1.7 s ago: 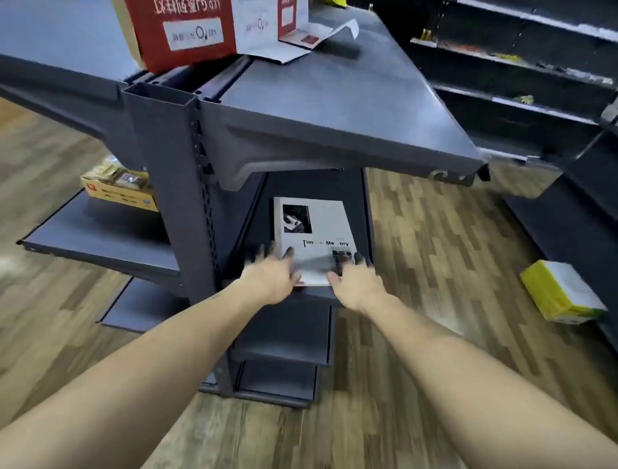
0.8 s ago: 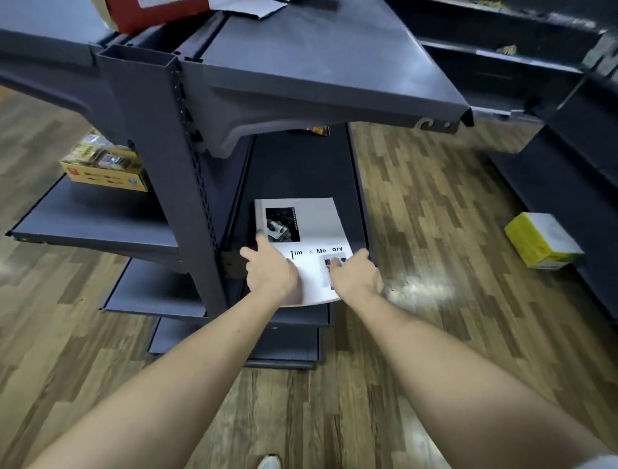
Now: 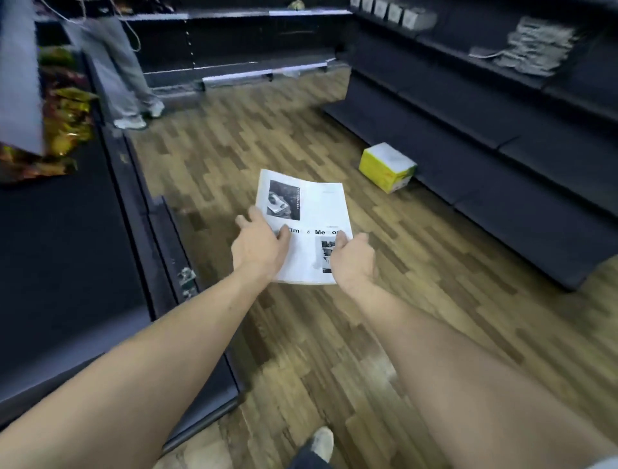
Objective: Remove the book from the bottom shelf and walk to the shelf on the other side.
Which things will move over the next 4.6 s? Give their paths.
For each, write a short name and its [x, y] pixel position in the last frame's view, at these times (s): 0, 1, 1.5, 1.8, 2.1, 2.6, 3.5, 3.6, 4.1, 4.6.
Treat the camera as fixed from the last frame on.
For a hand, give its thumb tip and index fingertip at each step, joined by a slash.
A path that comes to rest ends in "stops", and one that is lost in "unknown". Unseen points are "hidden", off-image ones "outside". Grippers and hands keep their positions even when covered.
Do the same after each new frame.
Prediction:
white Time & Memory notebook with cream spine: [306, 230] [406, 179] [408, 149] [436, 137] [459, 117] [465, 97] [487, 69] [495, 66] [525, 55] [536, 46]
left hand: [282, 224]/[257, 215] [390, 168]/[375, 161] [394, 139]/[381, 134] [423, 129]/[413, 118] [446, 109]/[435, 102] [453, 89]/[443, 85] [478, 62]/[470, 61] [486, 59]/[478, 58] [516, 48]/[508, 48] [527, 40]/[521, 37]
right hand: [346, 232]/[356, 242] [435, 197]/[433, 201] [433, 159]/[431, 167] [461, 146]/[456, 154] [483, 122]/[478, 133] [485, 100]/[481, 111] [504, 71]/[501, 80] [512, 68]/[508, 77] [542, 58]/[539, 66] [553, 49]/[549, 57]

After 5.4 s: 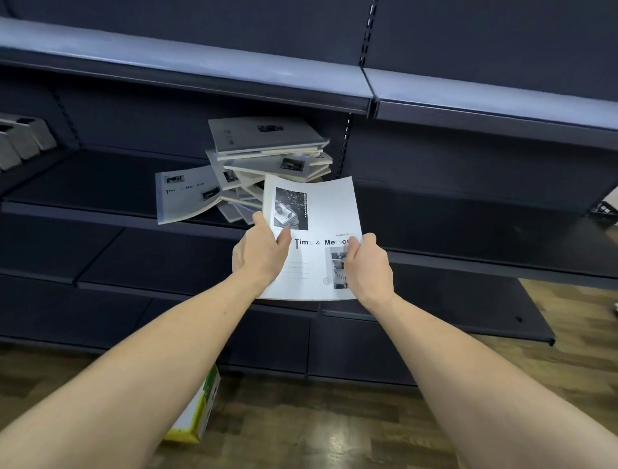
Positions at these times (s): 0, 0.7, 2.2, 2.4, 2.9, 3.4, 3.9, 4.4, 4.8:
white Time & Memory notebook with cream spine: [311, 239] [300, 210] [294, 164] [297, 167] [296, 181] [296, 186] [282, 208] [274, 209] [252, 203]
white notebook with small dark picture: [267, 133] [267, 133] [235, 139] [233, 144] [234, 153] [255, 144] [241, 163] [218, 195] [209, 188]
left hand: [281, 226]/[263, 227] [268, 192]/[251, 197] [241, 163]/[243, 171] [250, 173]/[247, 165] [241, 192]/[238, 165] [225, 172]/[227, 148] [199, 187]/[206, 157] [204, 215]/[198, 198] [211, 217]/[204, 197]
right hand: [356, 237]/[357, 251] [348, 205]/[349, 220] [317, 175]/[325, 171] [324, 182]/[330, 170] [326, 197]/[331, 191] [326, 212]/[326, 201] [320, 222]/[318, 208] [311, 219]/[312, 207] [284, 211]/[287, 205]

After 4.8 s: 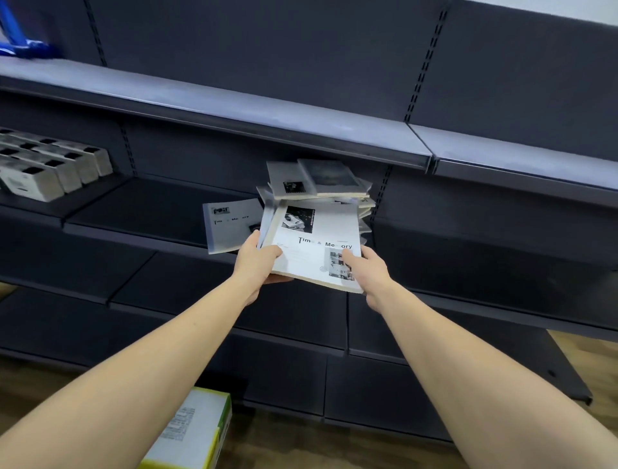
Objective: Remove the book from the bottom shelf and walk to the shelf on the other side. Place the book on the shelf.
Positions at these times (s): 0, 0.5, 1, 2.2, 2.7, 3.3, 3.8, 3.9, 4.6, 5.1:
white Time & Memory notebook with cream spine: [315, 243] [298, 244] [363, 276] [475, 295] [504, 277] [590, 282] outside outside outside outside
left hand: [279, 254]/[270, 234] [263, 240]/[261, 243] [307, 254]/[307, 227] [434, 282]/[424, 278] [489, 311]/[461, 274] [546, 322]/[520, 283] [574, 317]/[551, 278] [576, 314]/[552, 278] [576, 312]/[555, 284] [576, 307]/[561, 285]
right hand: [344, 252]/[344, 246] [335, 257]/[334, 267] [387, 280]/[381, 283] [495, 313]/[492, 321] [525, 296]/[528, 302] [582, 311]/[575, 301] [596, 309]/[596, 301] [594, 311]/[594, 299] [596, 316]/[595, 295] [593, 316]/[595, 295]

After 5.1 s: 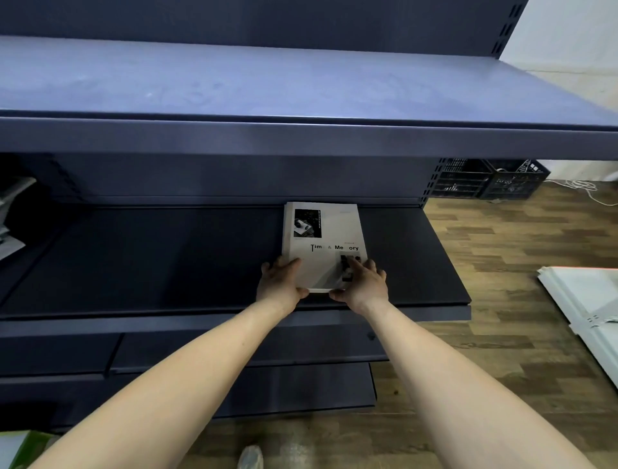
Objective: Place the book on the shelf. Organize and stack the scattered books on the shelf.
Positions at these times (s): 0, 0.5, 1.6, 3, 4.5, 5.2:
small notebook with blue painting cover: outside outside outside outside outside [53, 203]
left hand: [305, 286]/[298, 255] [302, 291]/[293, 259] outside outside outside outside
right hand: [330, 292]/[348, 258] [325, 293]/[343, 259] outside/[7, 284] outside outside [42, 221]/[56, 216]

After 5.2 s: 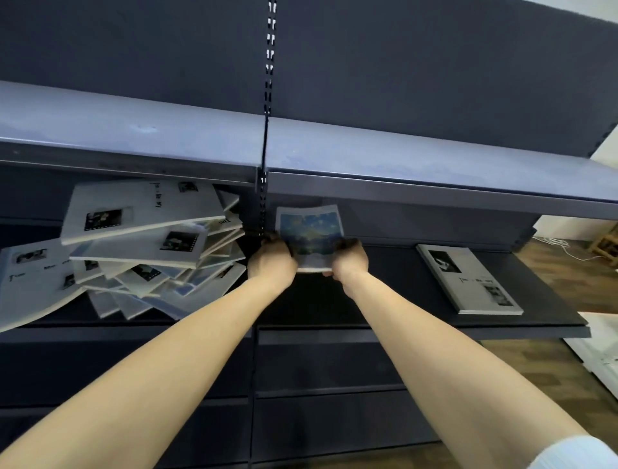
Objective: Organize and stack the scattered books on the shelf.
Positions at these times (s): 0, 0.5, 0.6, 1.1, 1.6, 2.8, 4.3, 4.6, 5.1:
small notebook with blue painting cover: [310, 236] [353, 249] [360, 249] [375, 266] [364, 275] [359, 271] stops
white Time & Memory notebook with blue spine: [143, 207] [143, 207] [143, 207] [143, 207] [143, 207] [143, 207] [143, 207] [143, 207] [160, 204]
left hand: [286, 246]/[271, 238] [333, 254]/[320, 243] [343, 256]/[328, 242] [356, 273]/[344, 259] [355, 282]/[338, 268] [366, 301]/[343, 274] [234, 250]/[219, 229] [196, 242]/[167, 223] [153, 243]/[109, 213]
right hand: [339, 249]/[337, 246] [379, 257]/[375, 258] [387, 257]/[383, 259] [392, 279]/[396, 274] [374, 295]/[380, 284] [375, 298]/[374, 276] [267, 260]/[271, 237] [221, 239]/[229, 213] [170, 230]/[184, 215]

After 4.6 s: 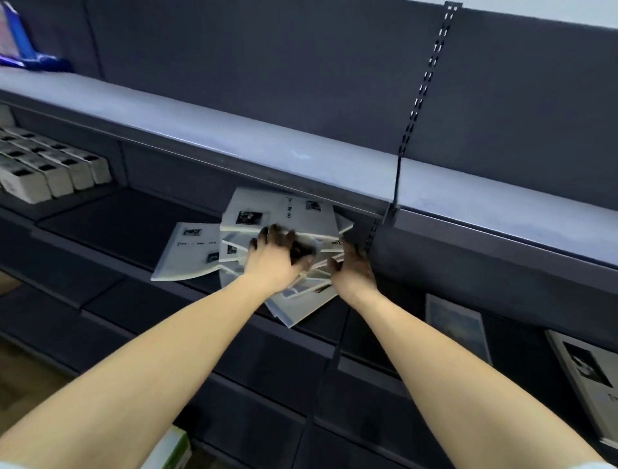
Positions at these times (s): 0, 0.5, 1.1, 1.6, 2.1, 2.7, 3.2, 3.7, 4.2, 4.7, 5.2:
white Time & Memory notebook with blue spine: [280, 212] [287, 215] [307, 236] [314, 242] [345, 247] [437, 309] [530, 390] [606, 440] [613, 419] [609, 401] [591, 393]
left hand: [311, 254]/[292, 232] [278, 246]/[254, 214] [265, 228]/[250, 210] [267, 235]/[253, 241] [283, 233]/[278, 237] [378, 292]/[373, 279] [461, 367]/[450, 346] [538, 400]/[525, 380] [548, 387]/[540, 375] [582, 397]/[559, 379] [602, 408]/[575, 401]
right hand: [330, 257]/[342, 236] [292, 238]/[305, 228] [292, 234]/[314, 255] [324, 246]/[331, 265] [374, 254]/[375, 260] [499, 340]/[493, 339] outside outside outside outside outside

